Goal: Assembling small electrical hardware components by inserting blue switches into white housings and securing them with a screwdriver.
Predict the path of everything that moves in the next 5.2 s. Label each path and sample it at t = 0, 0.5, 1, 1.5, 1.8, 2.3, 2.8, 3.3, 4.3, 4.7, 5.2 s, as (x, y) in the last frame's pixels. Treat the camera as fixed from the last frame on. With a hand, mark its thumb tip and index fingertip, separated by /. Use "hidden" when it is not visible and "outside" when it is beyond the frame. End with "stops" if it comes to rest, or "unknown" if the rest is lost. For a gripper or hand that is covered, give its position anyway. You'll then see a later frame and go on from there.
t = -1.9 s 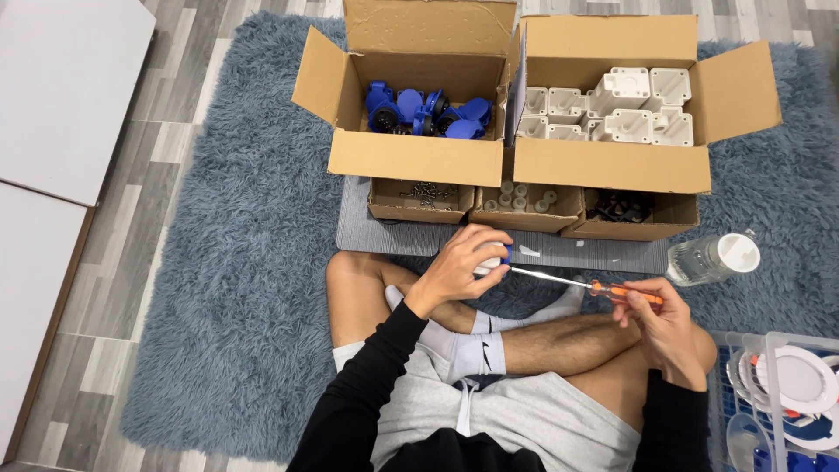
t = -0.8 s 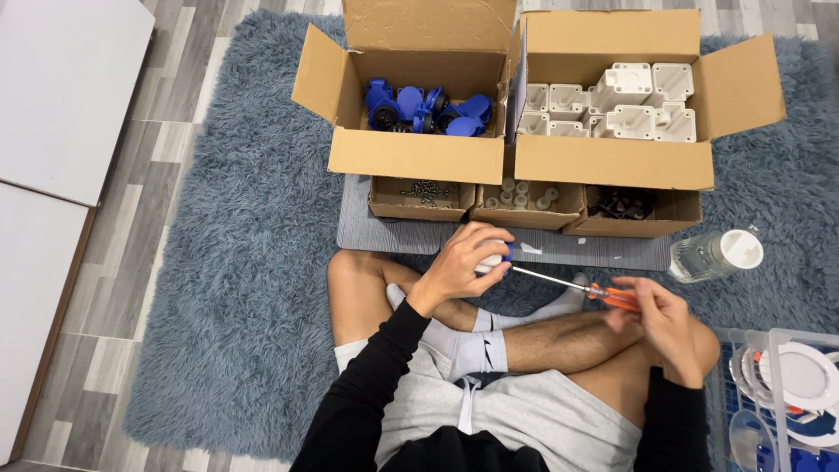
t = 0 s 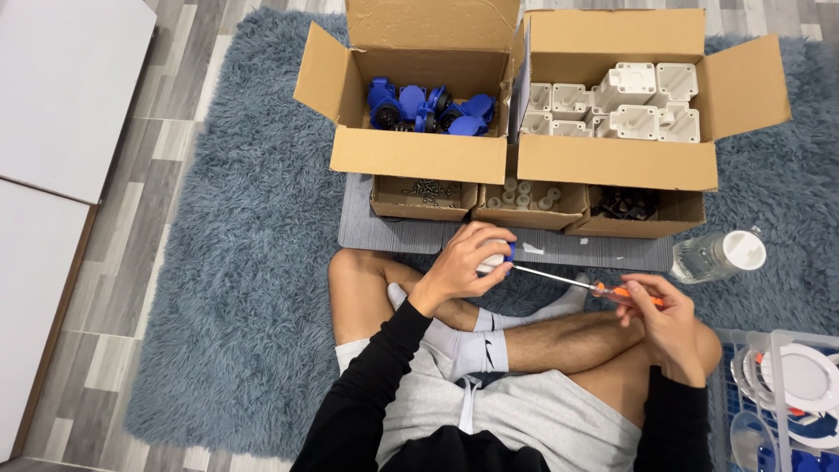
right hand: (633, 285)/(623, 278) (635, 283)/(619, 279) (626, 301)/(630, 280) (630, 295)/(634, 276) (634, 284)/(620, 279) (629, 296)/(627, 280) (626, 301)/(631, 280) (631, 291)/(632, 276) (642, 286)/(625, 277) (637, 291)/(625, 277) (635, 297)/(628, 285)

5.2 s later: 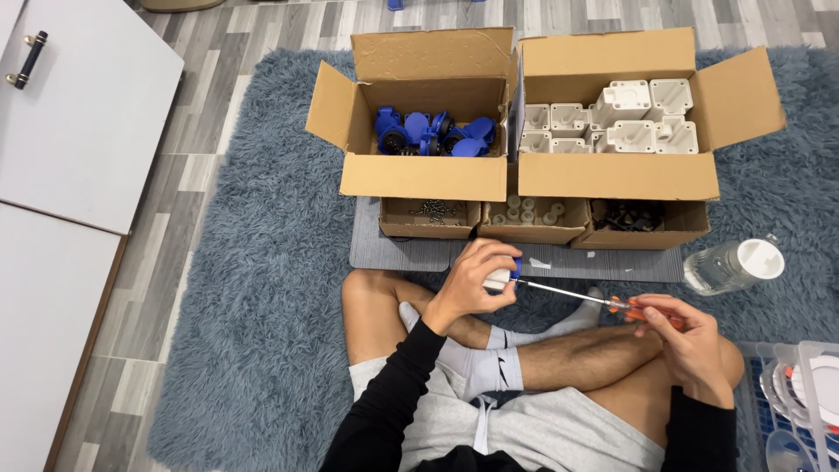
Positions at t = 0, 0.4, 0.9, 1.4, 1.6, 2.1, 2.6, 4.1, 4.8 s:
orange-handled screwdriver: (615, 304) (620, 304) (636, 309) (629, 303) (622, 294) (617, 290) (617, 297) (612, 299) (609, 300)
white plastic housing: (497, 277) (497, 275) (495, 266) (495, 266) (496, 267) (499, 269) (496, 254) (495, 268) (496, 267)
left hand: (511, 284)/(513, 271) (518, 280)/(525, 270) (481, 250)/(482, 246) (485, 257)/(478, 253) (516, 284)/(503, 242) (513, 282)/(515, 250) (507, 278)/(515, 266) (512, 283)/(516, 276) (511, 283)/(519, 277)
right hand: (648, 313)/(640, 301) (655, 318)/(650, 306) (674, 320)/(666, 308) (666, 319)/(658, 303) (660, 318)/(654, 298) (670, 302)/(661, 294) (671, 304)/(662, 297) (655, 301)/(644, 299) (647, 313)/(637, 293)

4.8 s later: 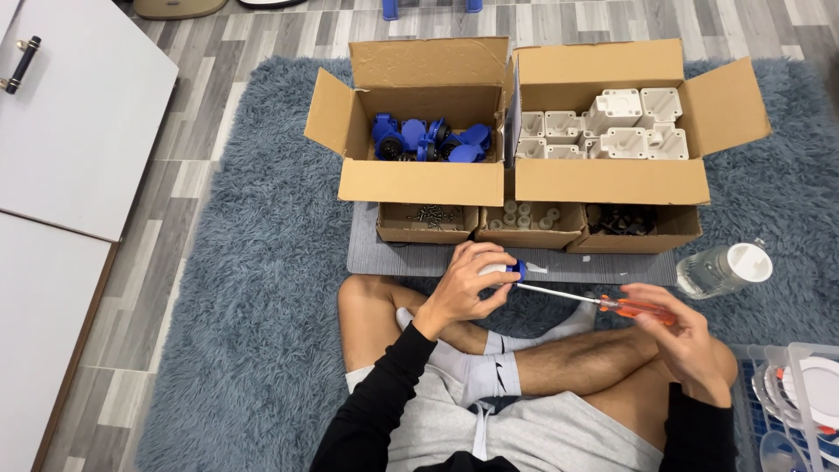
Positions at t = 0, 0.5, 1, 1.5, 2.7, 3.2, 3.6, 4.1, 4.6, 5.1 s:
orange-handled screwdriver: (604, 303) (605, 303) (601, 302) (601, 304) (602, 308) (605, 303) (605, 303) (605, 309) (614, 310) (625, 313)
left hand: (508, 286)/(517, 280) (505, 286)/(517, 279) (502, 286)/(513, 278) (502, 286)/(513, 277) (504, 287)/(515, 278) (504, 286)/(516, 277) (504, 286)/(515, 277) (506, 288)/(516, 278) (510, 283)/(514, 275) (491, 263)/(495, 260)
right hand: (642, 315)/(631, 296) (634, 323)/(639, 301) (633, 313)/(633, 296) (635, 303)/(629, 293) (640, 300)/(627, 293) (635, 312)/(630, 295) (632, 318)/(636, 298) (636, 313)/(632, 303) (647, 322)/(647, 309) (660, 324)/(658, 314)

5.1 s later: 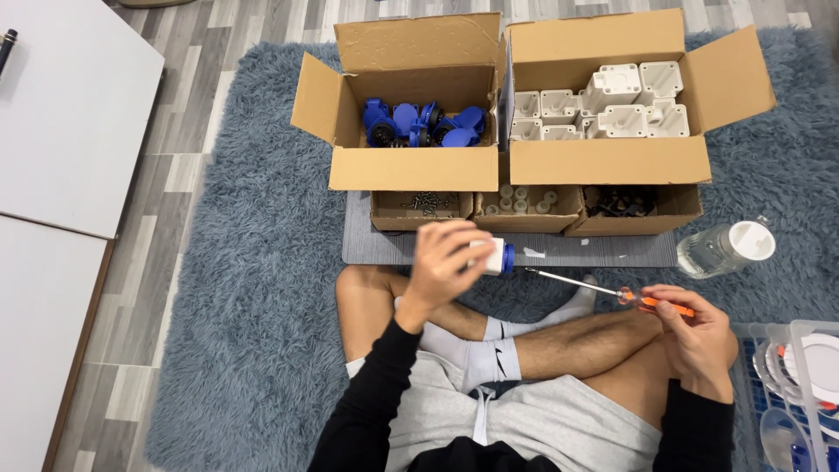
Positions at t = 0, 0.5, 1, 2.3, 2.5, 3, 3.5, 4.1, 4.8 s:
orange-handled screwdriver: (625, 296) (627, 287) (619, 285) (601, 287) (601, 288) (598, 286) (592, 293) stops
left hand: (488, 251)/(492, 248) (471, 243)/(468, 234) (506, 273)/(506, 238) (501, 276)/(501, 265) stops
right hand: (661, 307)/(660, 297) (659, 310)/(661, 292) (667, 300)/(660, 288) (649, 293)/(643, 283) (650, 291)/(642, 281) (633, 293)/(630, 284) (629, 286)/(612, 284) (632, 290)/(618, 281) (627, 290)/(618, 280)

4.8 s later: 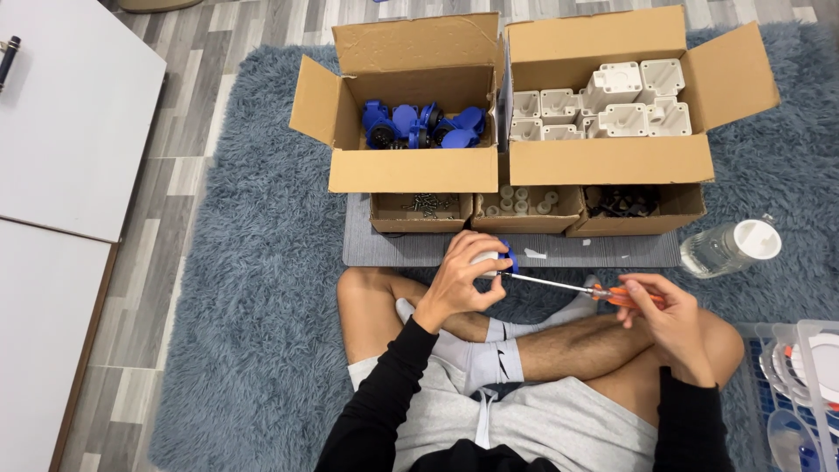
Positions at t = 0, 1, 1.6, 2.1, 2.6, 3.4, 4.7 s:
orange-handled screwdriver: (598, 291) (599, 290) (614, 298) (599, 315) (577, 304) (525, 339) (493, 321)
blue and black socket switch: (510, 256) (510, 256) (507, 251) (509, 257) (509, 257) (513, 264) (506, 339)
left hand: (498, 278)/(508, 268) (499, 277)/(508, 268) (509, 272)/(518, 262) (446, 228)/(451, 225) (466, 238)/(461, 237) (512, 284)/(528, 250) (520, 363)/(514, 335)
right hand: (632, 288)/(622, 278) (628, 301)/(623, 283) (648, 304)/(638, 293) (621, 322)/(620, 314) (588, 310)/(589, 305) (521, 383)/(518, 362) (525, 334)/(515, 318)

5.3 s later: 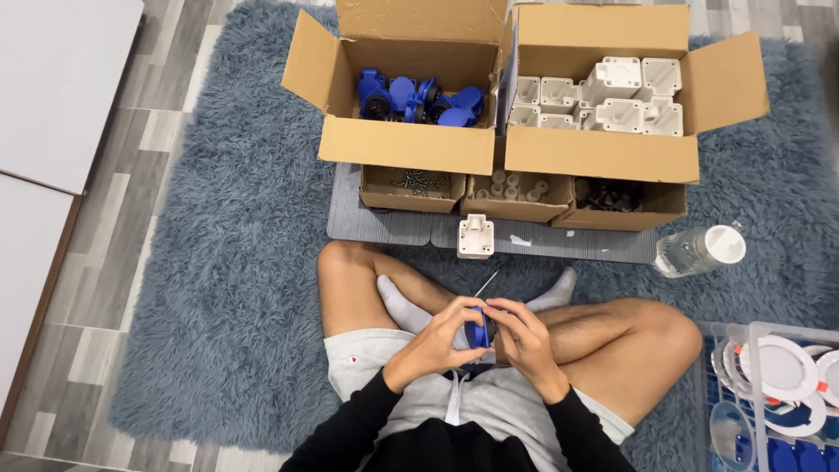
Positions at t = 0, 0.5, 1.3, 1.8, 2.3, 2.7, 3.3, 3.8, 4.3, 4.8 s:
orange-handled screwdriver: (475, 296) (475, 296) (475, 296) (474, 297) (539, 294) (532, 307) (531, 340) (530, 335) (526, 334) (512, 340)
blue and black socket switch: (478, 328) (433, 298) (439, 310) (430, 307) (426, 296) (427, 292) (426, 295) (425, 296) (429, 300) (425, 290)
black rubber gasket: (490, 326) (588, 294) hidden hidden hidden hidden hidden hidden hidden hidden
left hand: (486, 352)/(482, 326) (452, 317)/(434, 296) (453, 326)/(438, 298) (441, 318)/(432, 294) (429, 302)/(432, 284) (413, 290)/(432, 272) (432, 296)/(433, 280) (434, 295)/(436, 286) (440, 297)/(439, 291) (434, 286)/(434, 283)
right hand: (496, 314)/(483, 310) (576, 279)/(567, 272) (485, 331)/(474, 307) (453, 333)/(457, 320) (532, 311)/(541, 298) (540, 327)/(538, 307) (542, 358)/(543, 339) (538, 353)/(541, 333) (535, 350)/(540, 333) (518, 355)/(523, 334)

